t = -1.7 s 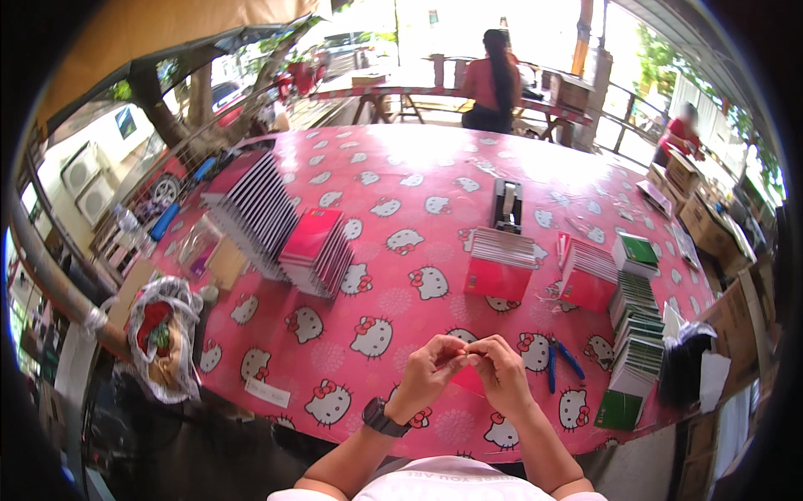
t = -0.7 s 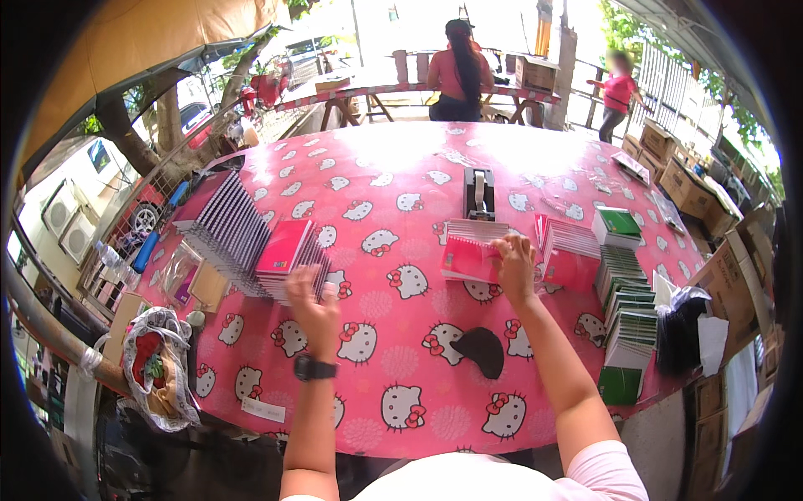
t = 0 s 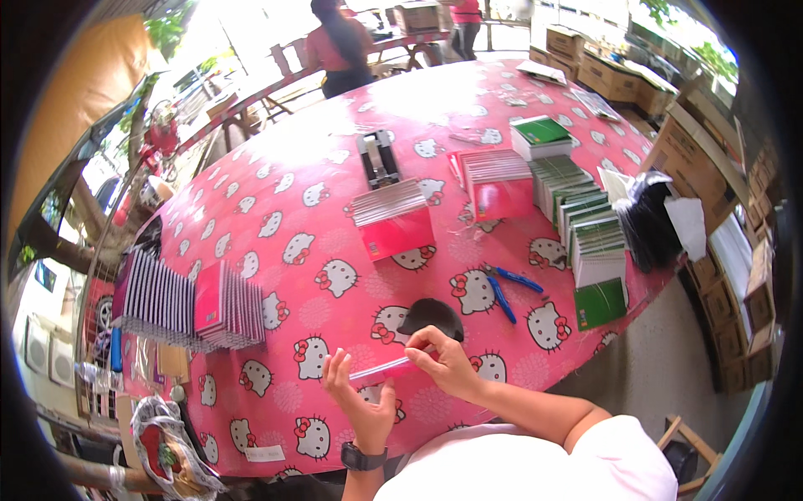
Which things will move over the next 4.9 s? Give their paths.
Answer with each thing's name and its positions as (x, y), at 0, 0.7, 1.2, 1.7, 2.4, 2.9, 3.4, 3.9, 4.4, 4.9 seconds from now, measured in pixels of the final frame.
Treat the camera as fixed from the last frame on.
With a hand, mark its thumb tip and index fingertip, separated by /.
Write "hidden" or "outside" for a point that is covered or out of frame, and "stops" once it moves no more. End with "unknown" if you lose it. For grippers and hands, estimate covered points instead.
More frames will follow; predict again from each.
pink notebook: (381, 371) (402, 367) (399, 367) (395, 363) (397, 364) (393, 372) (393, 377) (393, 385) (392, 381) (385, 378)
black curved rubber pad: (432, 318) (432, 318) (432, 318) (432, 318) (432, 318) (432, 318) (414, 327) (449, 334) (437, 357) (415, 365)
black spiral binding coil: hidden hidden hidden (582, 200) (462, 335) (456, 356) (466, 375) (458, 372) (446, 376) (430, 374)
left hand: (372, 372)/(354, 358) (401, 370)/(408, 359) (409, 364)/(411, 353) (411, 359)/(408, 350) (414, 362)/(416, 349) (435, 363)/(427, 347) (439, 375)/(431, 366) (422, 385)/(406, 375) (418, 384)/(396, 354) (384, 380)/(332, 354)
right hand: (408, 352)/(409, 347) (620, 227)/(624, 224) (621, 217)/(625, 214) (580, 218)/(570, 207) (454, 346)/(445, 339) (448, 357)/(428, 340) (461, 356)/(419, 326) (458, 352)/(435, 333) (443, 371)/(426, 358) (423, 377)/(406, 364)

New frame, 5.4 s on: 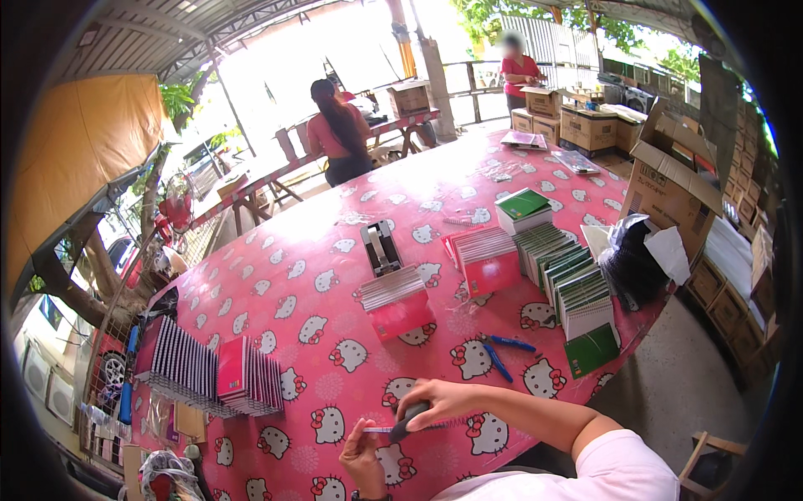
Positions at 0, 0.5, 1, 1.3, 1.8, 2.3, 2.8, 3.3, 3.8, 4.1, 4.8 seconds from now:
pink notebook: (401, 433) (412, 430) (411, 429) (421, 446) (417, 441) (359, 420) (238, 353) (232, 366) stops
pink notebook: (401, 316) (401, 316) (401, 316) (401, 316) (401, 316) (401, 316) (401, 316) (403, 315) (386, 337) (385, 415) (406, 422)
black curved rubber pad: (409, 421) (422, 390) (430, 376) (430, 376) (430, 376) (421, 385) (438, 370) stops
black spiral binding coil: (427, 427) (418, 424) (402, 418) (411, 429) (405, 424) (367, 399) hidden hidden hidden hidden hidden
left hand: (372, 433)/(360, 419) (377, 433)/(373, 421) (385, 428)/(375, 419) (399, 438)/(391, 426) (397, 433)/(383, 430) (331, 404)/(328, 399) (245, 330)/(244, 322) (401, 306)/(395, 292) (362, 335)/(360, 327) (376, 419)/(382, 403) (410, 422)/(408, 409)
right hand: (407, 425)/(401, 414) (410, 420)/(397, 386) (397, 429)/(390, 406) (400, 453)/(390, 416) (397, 433)/(403, 420) (399, 417)/(393, 376) (444, 407)/(427, 387) (447, 398)/(439, 377) (623, 278)/(624, 276) (605, 281)/(608, 278) (429, 388)/(421, 368)

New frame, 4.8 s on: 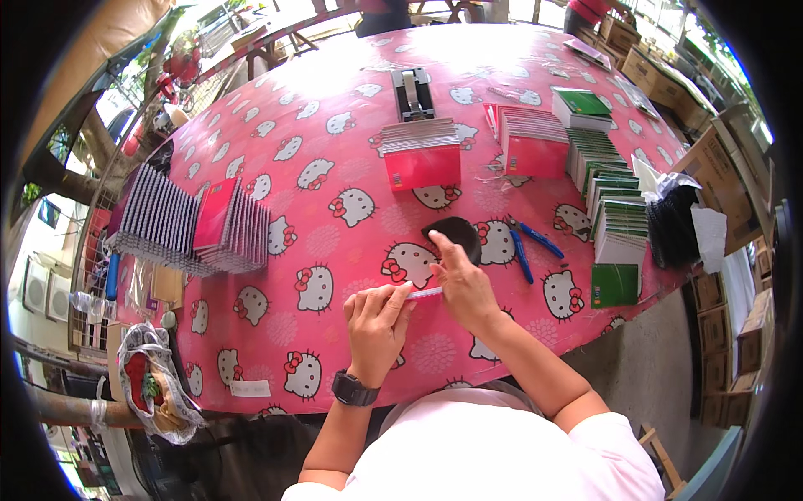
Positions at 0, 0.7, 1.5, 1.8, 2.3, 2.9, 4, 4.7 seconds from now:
pink notebook: (404, 301) (399, 297) (393, 307) (388, 308) (399, 317) (410, 318) (408, 307) (419, 303)
black curved rubber pad: (455, 237) (455, 237) (445, 258) (433, 258) (451, 297) (433, 284) (403, 295) (417, 250)
black spiral binding coil: (442, 286) (460, 287) (471, 304) (466, 304) (452, 321) (442, 316) (417, 309) (405, 281)
left hand: (409, 302)/(410, 286) (413, 299)/(408, 290) (439, 311)/(428, 304) (442, 313)/(429, 303) (423, 319)/(411, 306) (413, 303)/(378, 267) (372, 308)/(367, 292) (392, 285)/(393, 267)
right hand: (438, 265)/(435, 239) (451, 296)/(440, 284) (462, 290)/(435, 243) (434, 285)/(424, 246) (455, 303)/(440, 292) (436, 293)/(430, 284) (424, 289)/(402, 288) (400, 294)/(405, 274)

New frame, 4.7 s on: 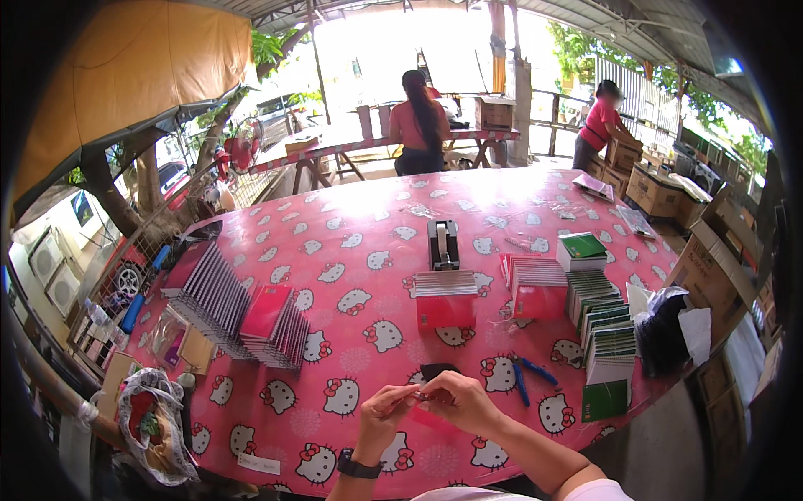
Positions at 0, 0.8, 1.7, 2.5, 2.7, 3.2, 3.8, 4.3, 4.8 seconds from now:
pink notebook: (434, 416) (429, 422) (281, 314) (274, 300) (267, 295) (263, 303) stops
pink notebook: (445, 312) (445, 312) (445, 312) (445, 312) (445, 312) (445, 312) (443, 311) (435, 339) (412, 426)
black curved rubber pad: (438, 373) (438, 373) (440, 385) (470, 367) stops
black spiral binding coil: (424, 398) (420, 398) (273, 289) hidden hidden hidden hidden hidden hidden
left hand: (413, 400)/(416, 386) (410, 405)/(410, 396) (245, 313)/(244, 307) (285, 311)/(250, 284) (293, 311)/(256, 276) (287, 312)/(243, 285) (305, 312)/(275, 280) (381, 376)/(357, 351) (404, 425)/(399, 398)
right hand: (420, 407)/(425, 393) (415, 407)/(420, 394) (442, 418)/(440, 370) (476, 383)/(471, 358) (467, 384)/(463, 365) (467, 382)/(463, 373) (457, 311)/(455, 298) (438, 335)/(439, 328) (429, 415)/(429, 405)

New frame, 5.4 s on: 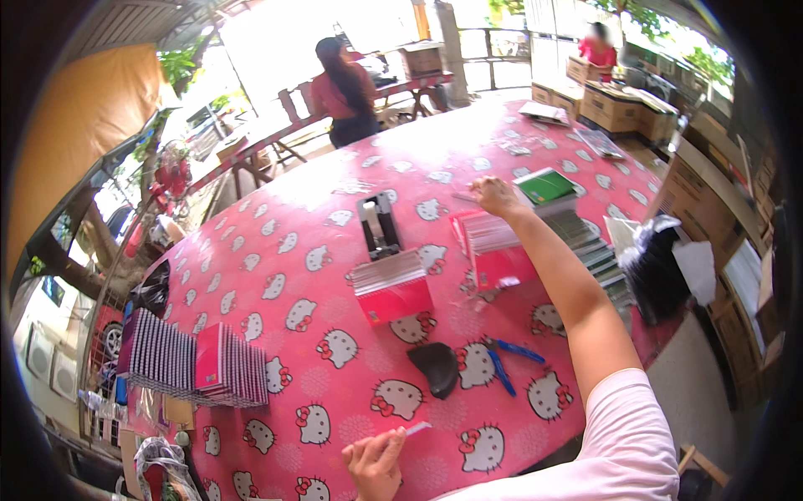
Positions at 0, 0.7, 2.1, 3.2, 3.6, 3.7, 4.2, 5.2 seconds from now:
pink notebook: (391, 445) (388, 442) (404, 444) (407, 446) (413, 454) (413, 451) (410, 429) (414, 433)
black curved rubber pad: (435, 368) (435, 368) (435, 368) (435, 368) (426, 359) (427, 352) (431, 374) (474, 416)
black spiral binding coil: (467, 197) (452, 178) (461, 428) (464, 438) (492, 449) (496, 449) (476, 440) (459, 440)
left hand: (392, 445)/(399, 427) (397, 446)/(404, 432) (408, 445)/(413, 436) (442, 444)/(435, 436) (452, 452)/(445, 444) (453, 452)/(447, 443) (441, 439)/(437, 429) (447, 439)/(440, 418)
right hand: (476, 194)/(470, 192) (442, 179)/(440, 159) (458, 427)/(445, 426) (446, 436)/(426, 414) (427, 390)/(409, 354) (431, 395)/(409, 356) (428, 398)/(424, 360) (478, 430)/(463, 414)

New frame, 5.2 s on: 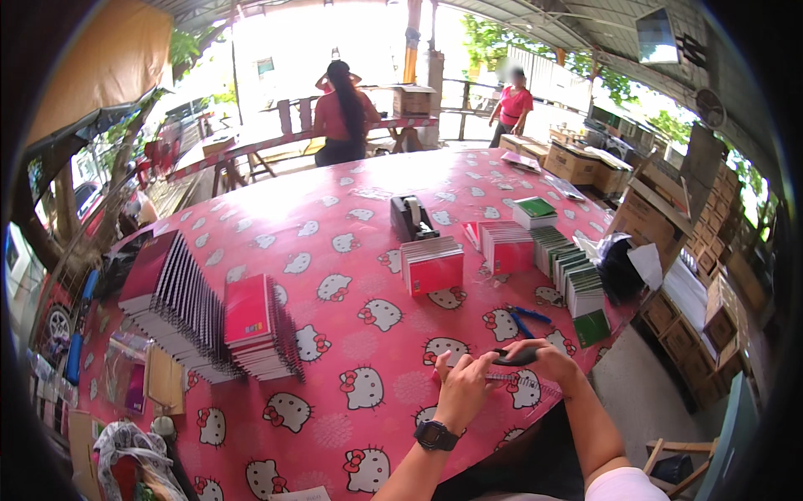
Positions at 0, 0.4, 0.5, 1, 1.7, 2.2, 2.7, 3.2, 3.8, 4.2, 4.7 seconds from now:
pink notebook: (470, 377) (466, 371) (460, 367) (493, 362) (495, 370) (496, 378) (546, 362) (539, 372) (267, 296) stops
black curved rubber pad: (516, 357) (505, 359) (508, 351) (497, 350) (480, 357) (477, 347) (490, 325) stops
black spiral binding coil: (508, 378) (497, 376) (491, 372) (495, 365) (486, 372) (483, 368) (491, 350) (490, 355) hidden hidden hidden
left hand: (496, 381)/(495, 355) (487, 381)/(481, 351) (473, 374)/(466, 345) (465, 367)/(457, 351) (445, 373)/(439, 354) (442, 362)/(443, 349) (482, 360)/(480, 351) (481, 356)/(476, 351) (267, 274)/(246, 266) (321, 279)/(309, 250) (424, 261)/(424, 252)
right hand: (525, 363)/(504, 360) (513, 360)/(496, 360) (523, 355)/(500, 354) (506, 352)/(487, 350) (490, 348)/(470, 349) (484, 356)/(474, 334) (493, 359)/(492, 345) (492, 359)/(488, 346) (482, 361)/(479, 355) (479, 369)/(476, 363) (475, 370)/(473, 365)

